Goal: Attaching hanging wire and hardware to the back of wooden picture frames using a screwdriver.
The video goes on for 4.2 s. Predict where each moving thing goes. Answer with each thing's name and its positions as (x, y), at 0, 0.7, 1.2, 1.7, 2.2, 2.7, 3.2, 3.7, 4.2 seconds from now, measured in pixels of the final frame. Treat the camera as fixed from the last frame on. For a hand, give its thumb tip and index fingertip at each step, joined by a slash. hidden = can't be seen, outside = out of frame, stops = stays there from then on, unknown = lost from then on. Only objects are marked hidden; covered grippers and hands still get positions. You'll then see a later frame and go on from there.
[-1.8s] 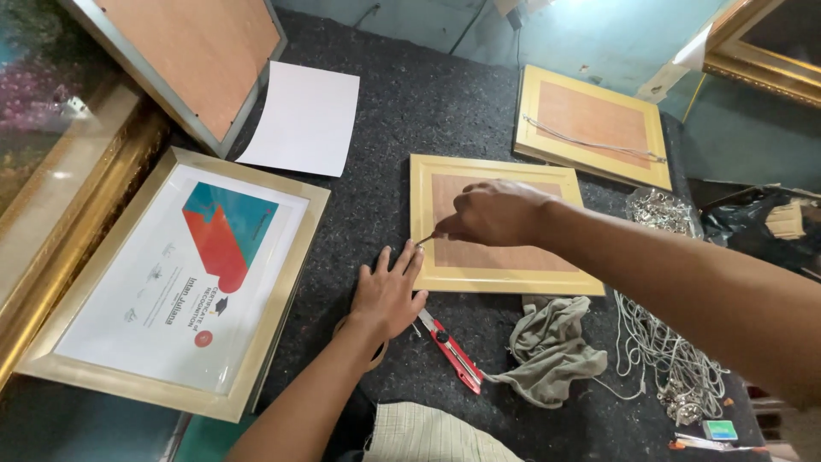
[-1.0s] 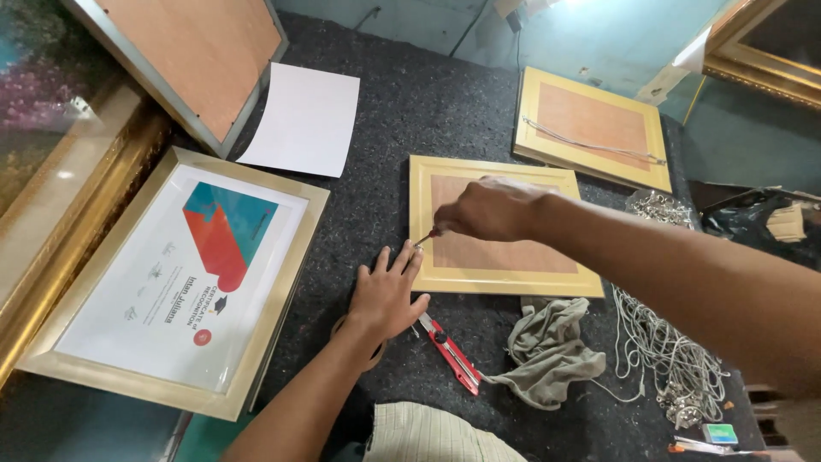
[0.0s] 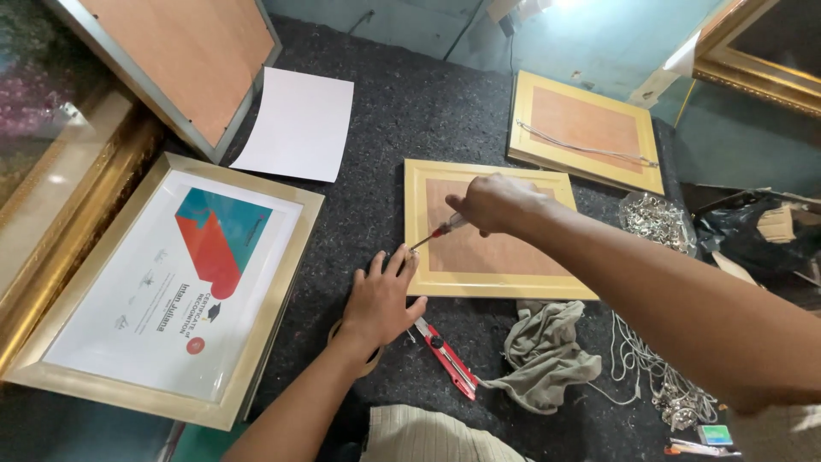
screwdriver with clear and red handle: (443, 230) (430, 216) (424, 223) (430, 216) (432, 221) (427, 222) (435, 220) (438, 220) (427, 220)
left hand: (424, 298)/(414, 257) (409, 287)/(416, 264) stops
right hand: (444, 199)/(475, 228) (428, 193)/(441, 200) (433, 223)/(428, 228) (444, 208)/(432, 195) (430, 215)/(441, 211) (431, 218)/(422, 221) (463, 219)/(443, 207) (451, 201)/(464, 200) (427, 207)/(436, 212)

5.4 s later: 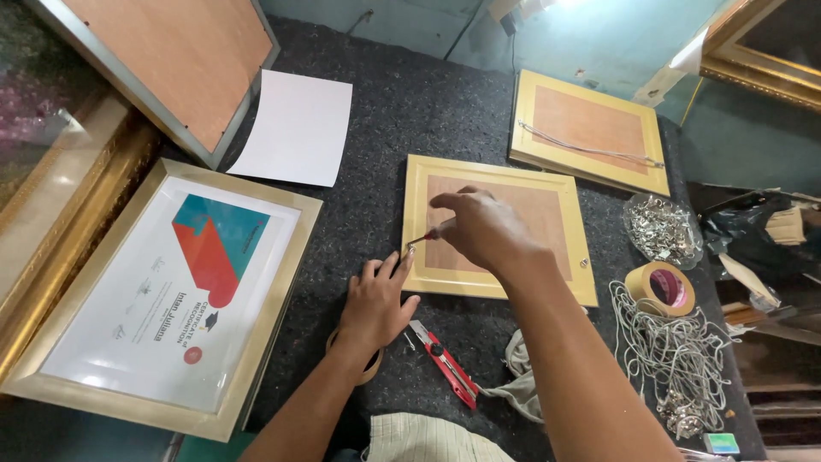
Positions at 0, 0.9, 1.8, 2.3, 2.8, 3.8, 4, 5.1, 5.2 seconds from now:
right hand: (447, 234)/(429, 209) (485, 228)/(456, 222) (449, 227)/(425, 230) (453, 232)/(426, 215) (418, 210)/(443, 219) (427, 223)/(437, 210) (434, 225)/(424, 229) (438, 225)/(448, 226) (432, 230)/(443, 230)

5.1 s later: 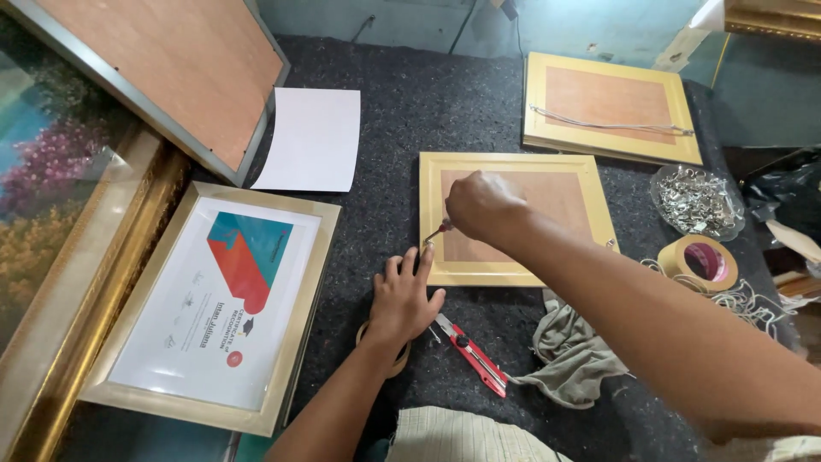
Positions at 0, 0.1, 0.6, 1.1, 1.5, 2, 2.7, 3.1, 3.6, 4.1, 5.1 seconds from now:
right hand: (454, 219)/(465, 218) (449, 223)/(460, 223) (444, 190)/(455, 203) (472, 210)/(455, 208) (431, 206)/(451, 214) (442, 211)/(447, 214) (447, 225)/(444, 228) (449, 206)/(488, 211) (437, 207)/(439, 208) (462, 200)/(444, 210) (432, 210)/(445, 218)

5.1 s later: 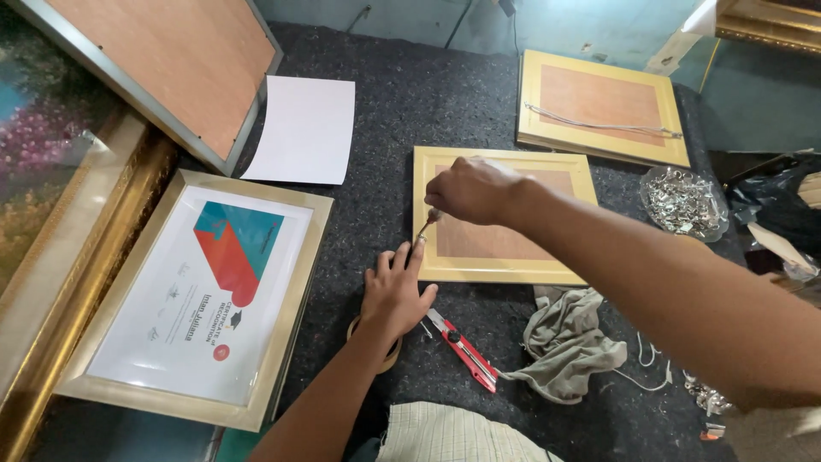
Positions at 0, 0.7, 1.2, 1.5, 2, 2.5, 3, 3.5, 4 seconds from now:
left hand: (433, 286)/(420, 240) (432, 287)/(422, 246) (431, 287)/(422, 244) (432, 288)/(421, 246) (433, 290)/(428, 249) (435, 294)/(427, 252) (439, 298)/(430, 255) stops
right hand: (427, 204)/(439, 212) (428, 218)/(424, 220) (446, 196)/(436, 200) (422, 200)/(433, 206) (457, 196)/(436, 200) (428, 201)/(440, 207) (424, 205)/(437, 211) (453, 204)/(441, 215) (437, 199)/(460, 196)

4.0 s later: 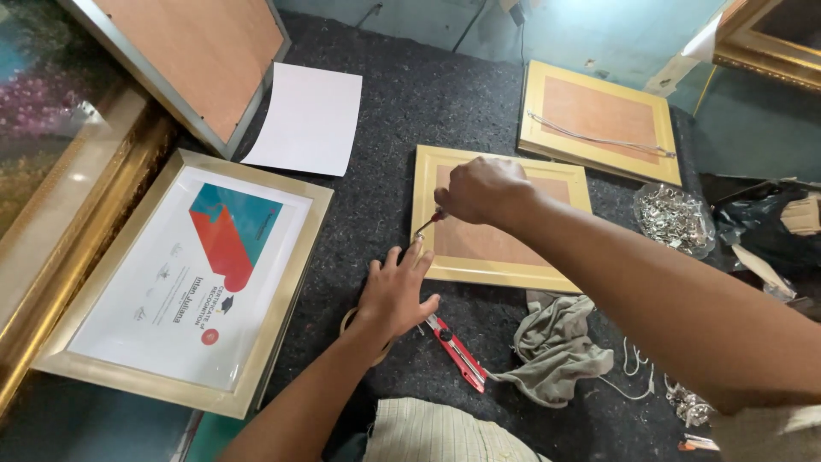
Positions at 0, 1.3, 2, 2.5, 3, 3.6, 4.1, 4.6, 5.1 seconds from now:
right hand: (440, 196)/(462, 195) (434, 203)/(453, 206) (451, 207)/(439, 201) (461, 201)/(444, 202) (447, 191)/(459, 200) (445, 192)/(465, 200) (443, 215)/(436, 214) (455, 205)/(446, 188) (459, 210)/(470, 199)

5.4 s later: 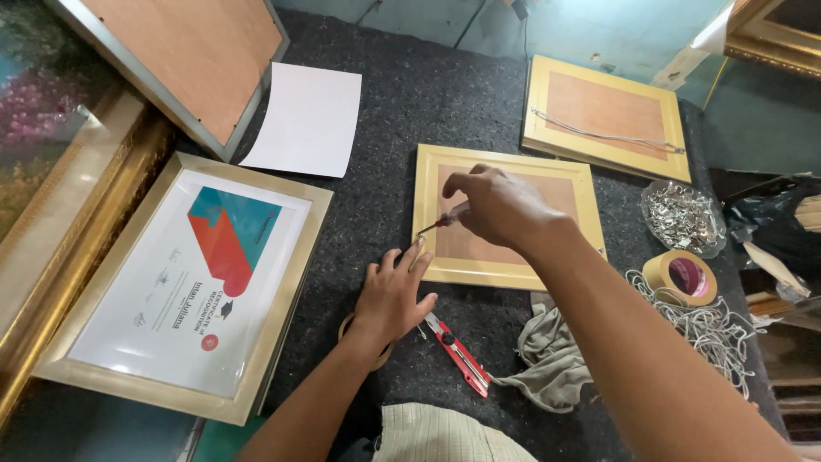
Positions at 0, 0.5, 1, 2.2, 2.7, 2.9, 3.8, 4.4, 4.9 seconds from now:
screwdriver with clear and red handle: (446, 219) (441, 215) (436, 216) (443, 215) (436, 219) (437, 221) (437, 215) stops
right hand: (457, 216)/(448, 194) (434, 182)/(464, 197) (449, 204)/(450, 209) (466, 206)/(441, 203) (436, 201)/(457, 209) (447, 217)/(458, 207) (458, 216)/(437, 205) (434, 219)/(445, 207) (430, 210)/(443, 209)

